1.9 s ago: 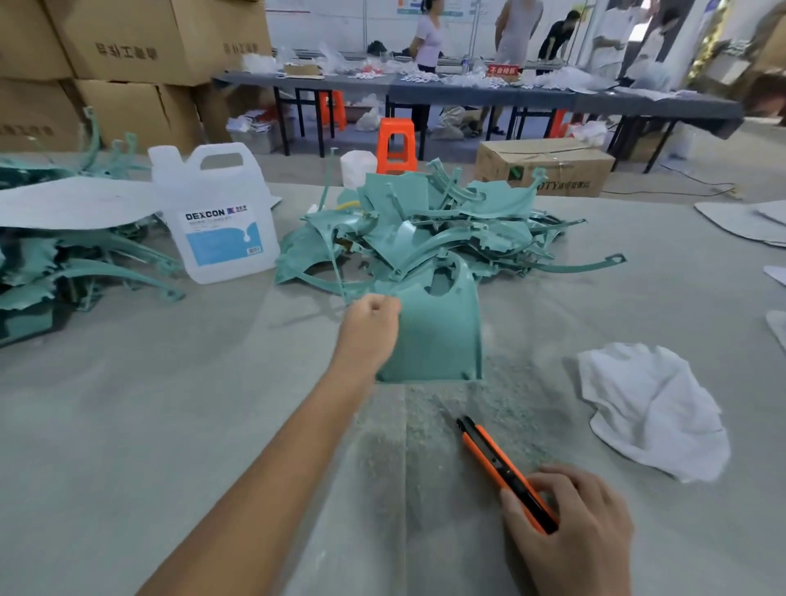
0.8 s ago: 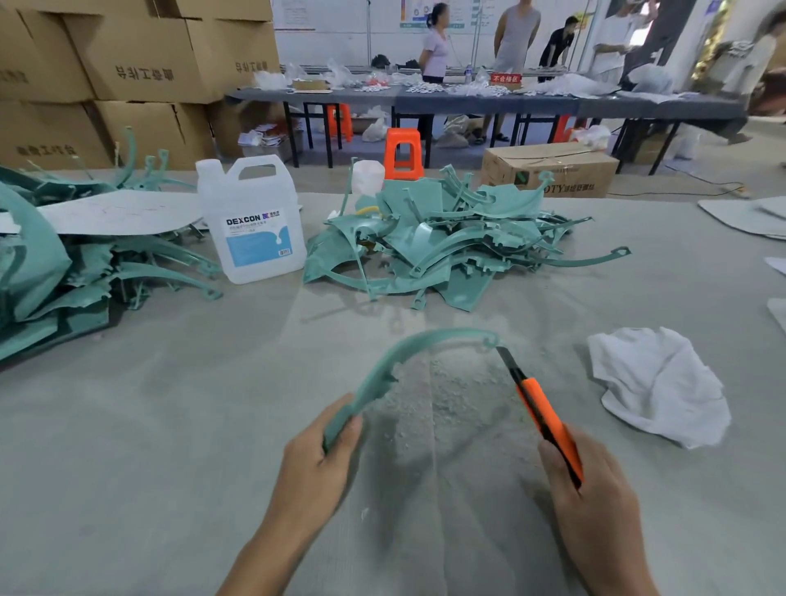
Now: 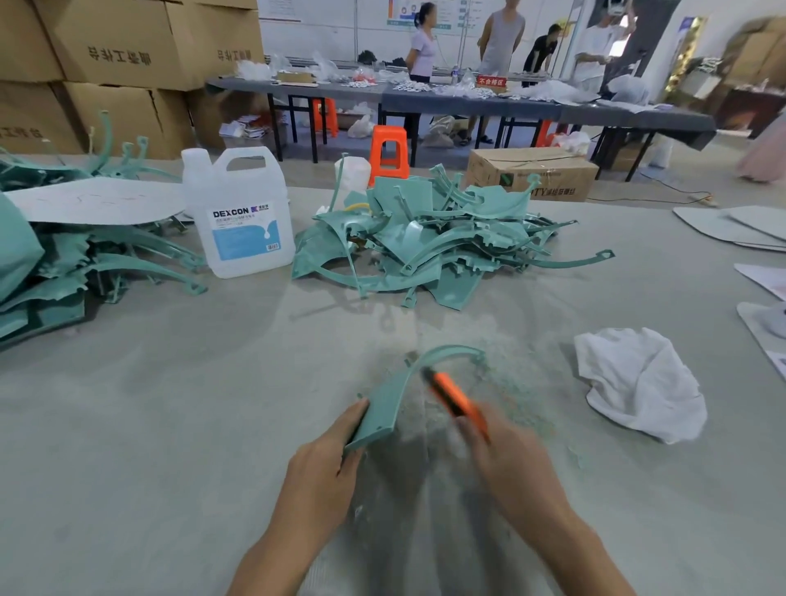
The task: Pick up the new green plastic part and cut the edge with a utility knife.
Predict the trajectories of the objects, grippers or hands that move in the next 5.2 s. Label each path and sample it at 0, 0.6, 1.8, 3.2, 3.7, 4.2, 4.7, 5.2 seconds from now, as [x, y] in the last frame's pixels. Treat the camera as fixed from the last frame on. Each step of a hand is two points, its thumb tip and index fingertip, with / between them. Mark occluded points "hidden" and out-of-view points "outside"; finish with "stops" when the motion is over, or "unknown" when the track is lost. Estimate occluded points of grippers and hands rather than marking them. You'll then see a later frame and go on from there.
green plastic part: [386, 403] [367, 417] [370, 401] [367, 393] [368, 394] [367, 389] [362, 390] [371, 390]
orange utility knife: [454, 397] [448, 462] [456, 401] [497, 352] [498, 344] [523, 354] [419, 379] [456, 362]
left hand: [356, 437]/[361, 393] [352, 440]/[356, 396] [352, 426]/[358, 391] [353, 418]/[355, 386] [353, 418]/[357, 390] [352, 414]/[357, 394] [352, 421]/[359, 441] [356, 422]/[364, 437]
right hand: [460, 416]/[461, 411] [460, 506]/[452, 464] [464, 431]/[456, 421] [501, 364]/[500, 374] [500, 354]/[497, 365] [528, 366]/[526, 376] [436, 404]/[429, 378] [459, 385]/[455, 368]

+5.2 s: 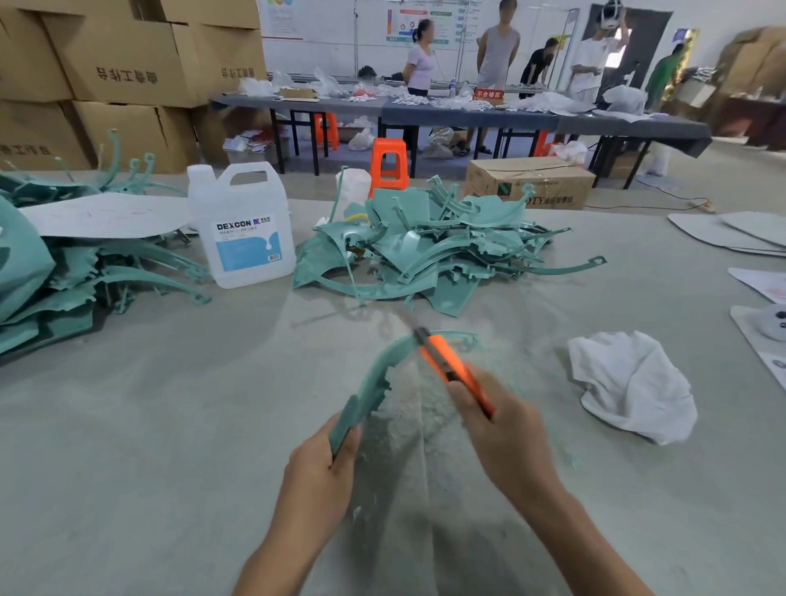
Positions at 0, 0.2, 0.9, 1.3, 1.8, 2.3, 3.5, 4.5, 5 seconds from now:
green plastic part: [368, 393] [374, 406] [359, 434] [376, 411] [375, 412] [377, 414] [376, 423] [361, 421] [359, 419]
orange utility knife: [450, 365] [476, 355] [530, 370] [447, 413] [479, 360] [468, 359] [440, 420] [444, 424] [432, 442]
left hand: [355, 425]/[362, 439] [358, 432]/[373, 412] [336, 435]/[294, 392] [412, 419]/[364, 380] [409, 423]/[366, 388] [412, 421]/[365, 384] [418, 447]/[364, 397] [394, 450]/[346, 376] [395, 453]/[344, 374]
right hand: [453, 387]/[449, 372] [479, 366]/[480, 380] [537, 393]/[534, 399] [452, 434]/[452, 411] [479, 378]/[477, 351] [469, 381]/[467, 348] [454, 433]/[438, 418] [465, 446]/[461, 430] [450, 456]/[453, 442]

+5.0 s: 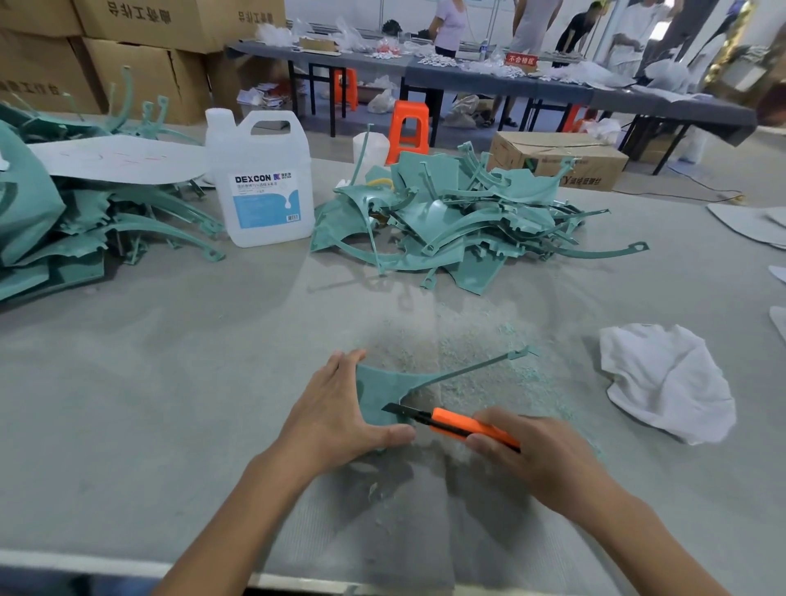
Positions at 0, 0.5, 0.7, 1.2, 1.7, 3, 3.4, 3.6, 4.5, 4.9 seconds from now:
green plastic part: [378, 393] [380, 389] [379, 393] [332, 422] [335, 426] [331, 428] [330, 434] [327, 426] [393, 364] [397, 354]
orange utility knife: [454, 424] [444, 419] [456, 404] [542, 387] [529, 380] [518, 373] [541, 369] [540, 368] [542, 375] [467, 407]
left hand: [416, 432]/[363, 346] [417, 430]/[363, 347] [418, 429]/[361, 350] [446, 385]/[420, 344] [467, 347]/[463, 364] [470, 352]/[455, 375] [466, 350]/[472, 361] [454, 338]/[469, 332] [399, 395]/[384, 361] [401, 380]/[378, 337]
right hand: [474, 440]/[475, 425] [463, 433]/[475, 433] [471, 418]/[480, 416] [544, 414]/[531, 419] [538, 408]/[530, 425] [527, 396]/[531, 432] [546, 392]/[538, 427] [547, 392]/[537, 427] [544, 403]/[549, 397] [479, 430]/[487, 425]

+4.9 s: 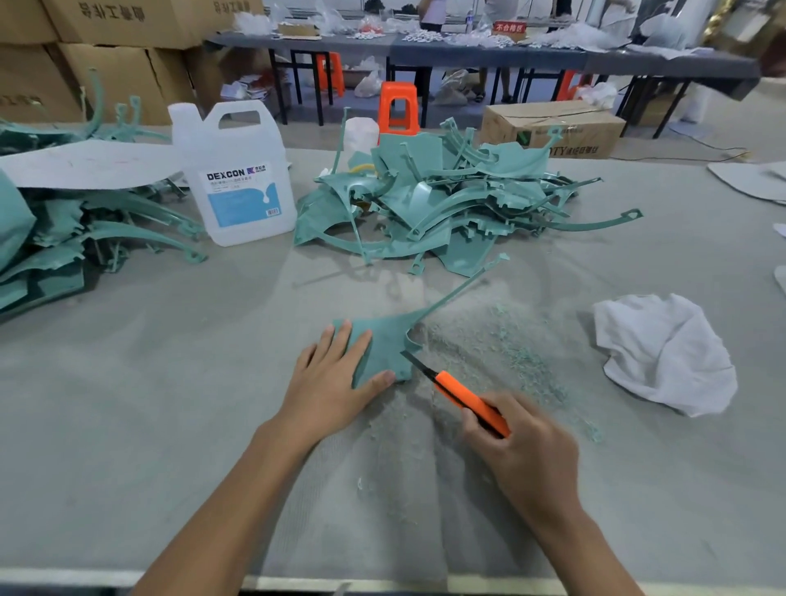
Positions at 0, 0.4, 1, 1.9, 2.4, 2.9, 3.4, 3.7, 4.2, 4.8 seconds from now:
green plastic part: [384, 344] [386, 346] [385, 347] [385, 345] [378, 354] [410, 343] [401, 342] [396, 349] [397, 345] [396, 342]
orange utility knife: [457, 393] [465, 388] [464, 389] [453, 399] [494, 367] [531, 350] [495, 351] [461, 360] [467, 349] [460, 339]
left hand: [389, 370]/[365, 328] [390, 373]/[365, 327] [388, 372]/[365, 327] [389, 370]/[369, 339] [362, 391]/[355, 354] [402, 355]/[389, 346] [392, 362]/[377, 392] [393, 363]/[369, 400] stops
right hand: [469, 416]/[478, 411] [471, 410]/[478, 408] [471, 413]/[481, 413] [467, 420]/[475, 416] [498, 393]/[503, 391] [530, 380]/[532, 374] [504, 376]/[500, 354] [484, 382]/[467, 367] [487, 368]/[477, 361] [480, 365]/[470, 352]

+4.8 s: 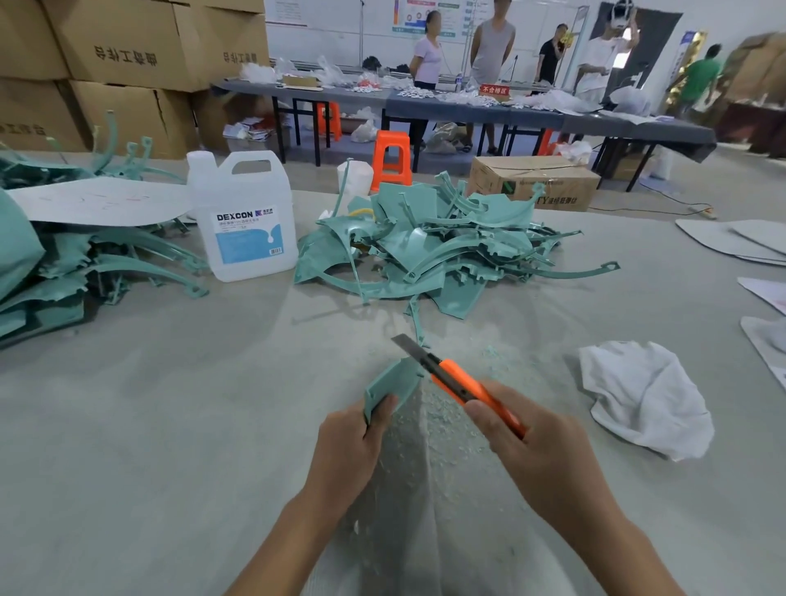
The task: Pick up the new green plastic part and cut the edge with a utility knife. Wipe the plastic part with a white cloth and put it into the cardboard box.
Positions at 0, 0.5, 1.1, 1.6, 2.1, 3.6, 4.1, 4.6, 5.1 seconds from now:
green plastic part: [394, 382] [400, 372] [397, 381] [394, 382] [333, 278] [367, 379] [369, 379] [375, 381] [364, 385]
orange utility knife: [458, 382] [419, 418] [460, 384] [504, 393] [513, 393] [391, 444] [405, 423] [405, 418] [474, 430]
left hand: [390, 402]/[370, 438] [381, 399]/[374, 429] [389, 395]/[365, 440] [380, 411]/[373, 399] [305, 271]/[296, 249] [346, 375]/[352, 343] [347, 374]/[353, 345] [348, 375]/[360, 348] [344, 374]/[338, 374]
right hand: [477, 408]/[467, 395] [430, 459]/[427, 436] [463, 415]/[469, 428] [504, 422]/[501, 441] [514, 418]/[504, 431] [384, 447]/[379, 444] [396, 431]/[388, 430] [402, 417]/[391, 413] [480, 426]/[479, 456]

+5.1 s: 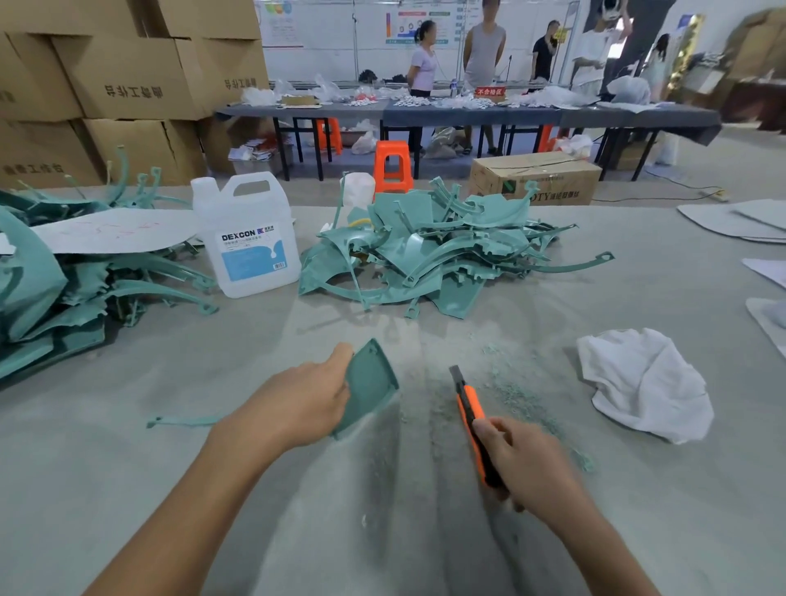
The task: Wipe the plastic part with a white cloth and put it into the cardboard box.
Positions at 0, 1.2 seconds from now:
green plastic part: [365, 386] [414, 419]
white cloth: [645, 383] [459, 380]
left hand: [345, 376]/[339, 377] [402, 397]/[425, 389]
right hand: [479, 419]/[480, 449] [448, 387]/[450, 348]

